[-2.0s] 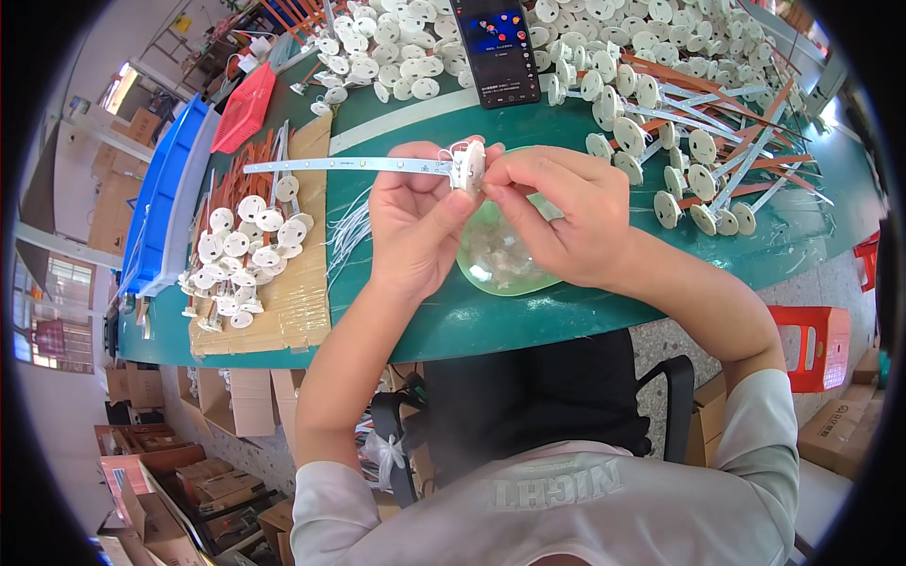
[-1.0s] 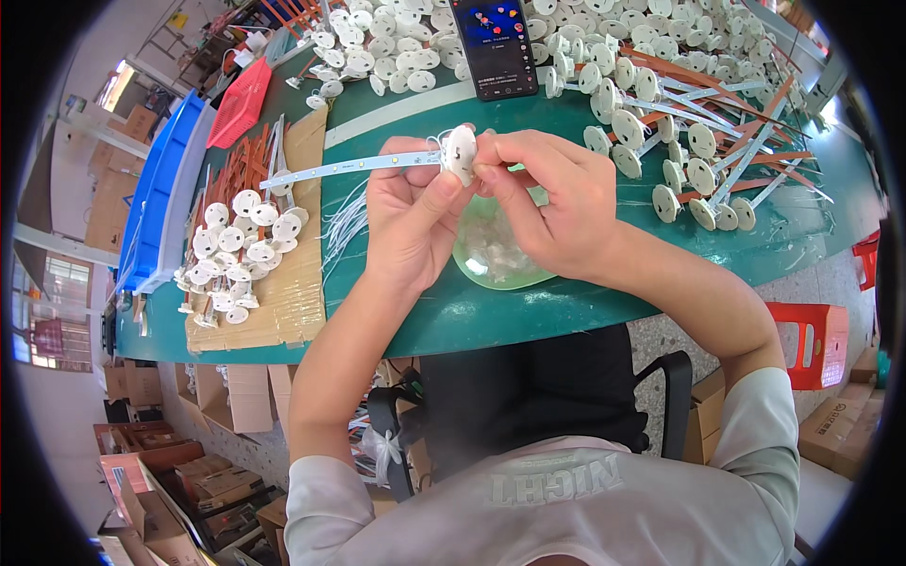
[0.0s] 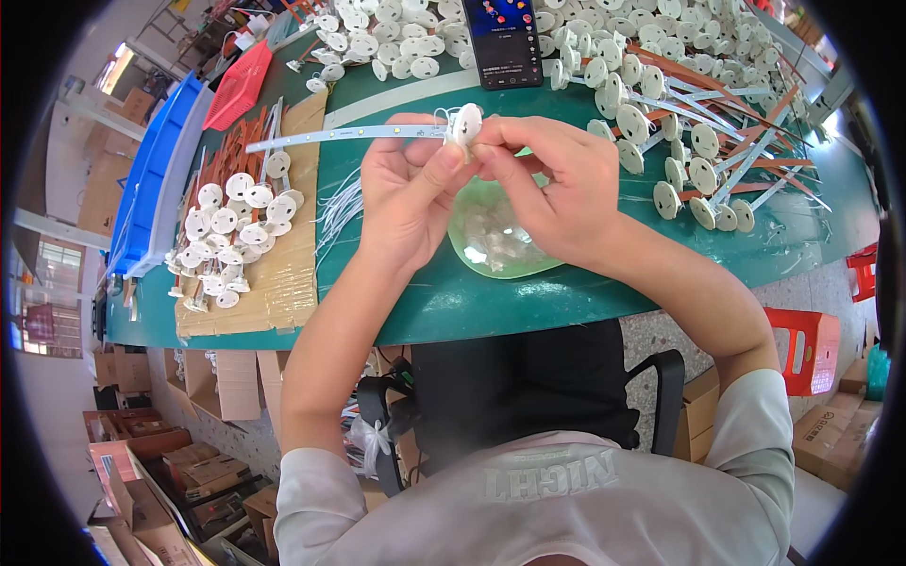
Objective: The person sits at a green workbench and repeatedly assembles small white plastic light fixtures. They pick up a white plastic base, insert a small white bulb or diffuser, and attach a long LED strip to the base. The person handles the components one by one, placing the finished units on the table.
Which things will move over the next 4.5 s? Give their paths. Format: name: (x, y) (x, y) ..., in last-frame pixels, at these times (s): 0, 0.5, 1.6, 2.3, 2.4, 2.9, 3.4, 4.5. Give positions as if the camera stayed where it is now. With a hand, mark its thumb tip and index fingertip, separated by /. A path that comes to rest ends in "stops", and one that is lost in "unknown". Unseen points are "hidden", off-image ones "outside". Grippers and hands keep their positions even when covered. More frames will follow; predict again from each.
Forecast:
LED strip with round white base: (371, 132) (320, 62) hidden hidden hidden hidden hidden hidden
LED strip with round white base: (766, 192) (766, 192) (766, 192) (775, 188) (776, 188) (781, 186) (804, 216) (366, 106)
left hand: (450, 149)/(434, 116) (434, 119)/(415, 76) (427, 139)/(385, 167) (442, 139)/(410, 160) (437, 140)/(405, 159) (448, 146)/(424, 160) (451, 140)/(423, 158) (464, 198)/(471, 126)
right hand: (482, 154)/(486, 143) (486, 153)/(487, 133) (488, 199)/(528, 199) (746, 162)/(752, 174) (735, 155)/(747, 179) (769, 184)/(763, 192) (814, 214)/(811, 213) (490, 169)/(482, 150)

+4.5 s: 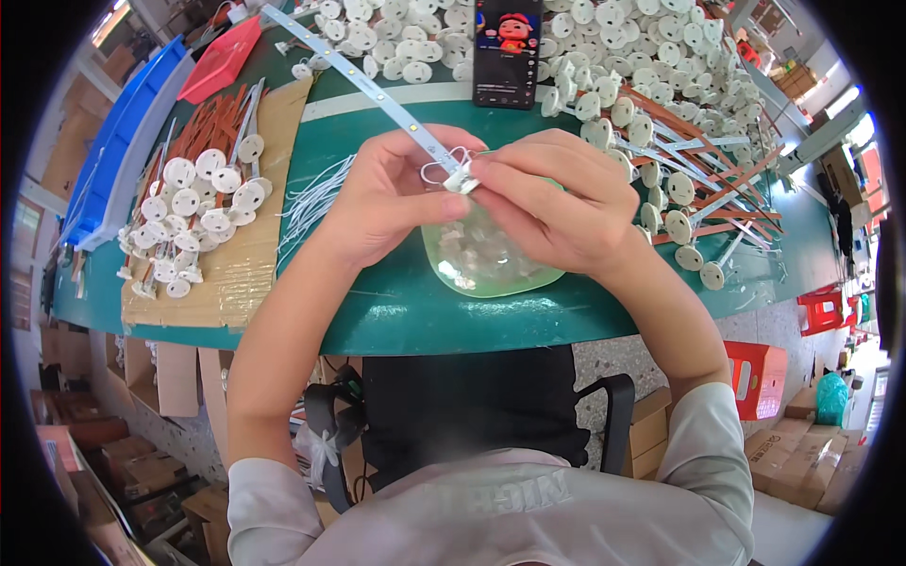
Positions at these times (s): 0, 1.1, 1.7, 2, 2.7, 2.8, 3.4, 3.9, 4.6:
LED strip with round white base: (382, 102) (422, 66) (588, 33) (605, 109) (635, 182) (648, 175) (475, 55) (594, 53) (622, 87)
left hand: (459, 214)/(472, 143) (461, 206)/(478, 138) (477, 180)/(461, 132) (470, 182)/(459, 140) (471, 187)/(473, 150) (473, 195)/(477, 152) (471, 182)/(459, 131) (473, 184)/(466, 137) (482, 188)/(468, 146)
right hand: (486, 188)/(489, 169) (509, 186)/(499, 170) (492, 170)/(488, 152) (488, 168)/(486, 155) (494, 174)/(491, 166) (500, 174)/(499, 169) (497, 159)/(494, 143) (491, 166)/(490, 153) (492, 169)/(487, 152)

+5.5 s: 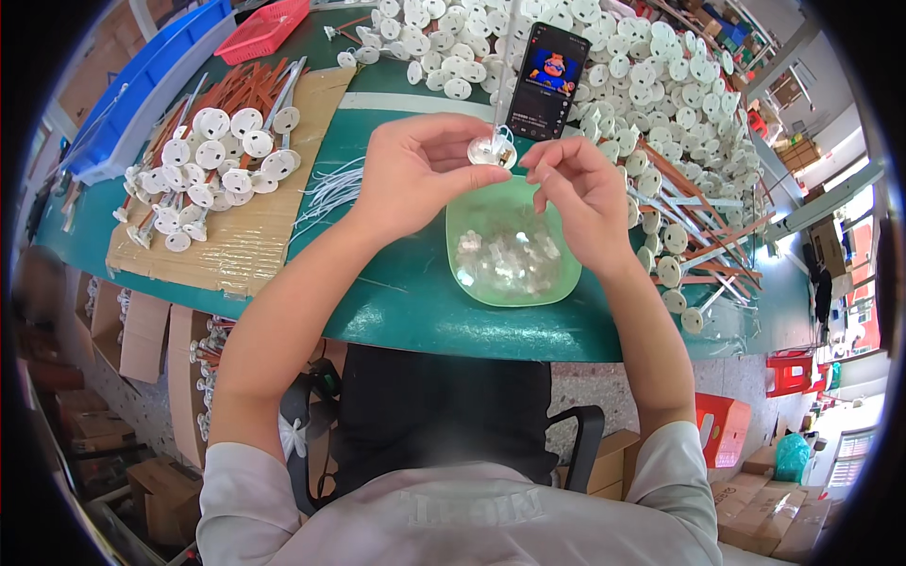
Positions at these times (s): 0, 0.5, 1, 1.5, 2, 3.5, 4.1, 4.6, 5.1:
LED strip with round white base: (501, 85) (483, 87) (488, 89) (473, 78) (424, 75) (409, 98) (420, 124) (428, 128) (435, 125)
left hand: (494, 177)/(486, 131) (482, 152)/(475, 110) (496, 150)/(477, 117) (481, 137)/(471, 110) (466, 146)/(482, 104) (499, 192)/(498, 133) stops
right hand: (538, 173)/(538, 166) (653, 367)/(657, 359) (651, 432)/(652, 426) (627, 394)/(623, 375) (515, 282)/(496, 265) (518, 200)/(515, 190) (526, 195)/(521, 180) (526, 193)/(522, 177) (522, 210)/(524, 191)

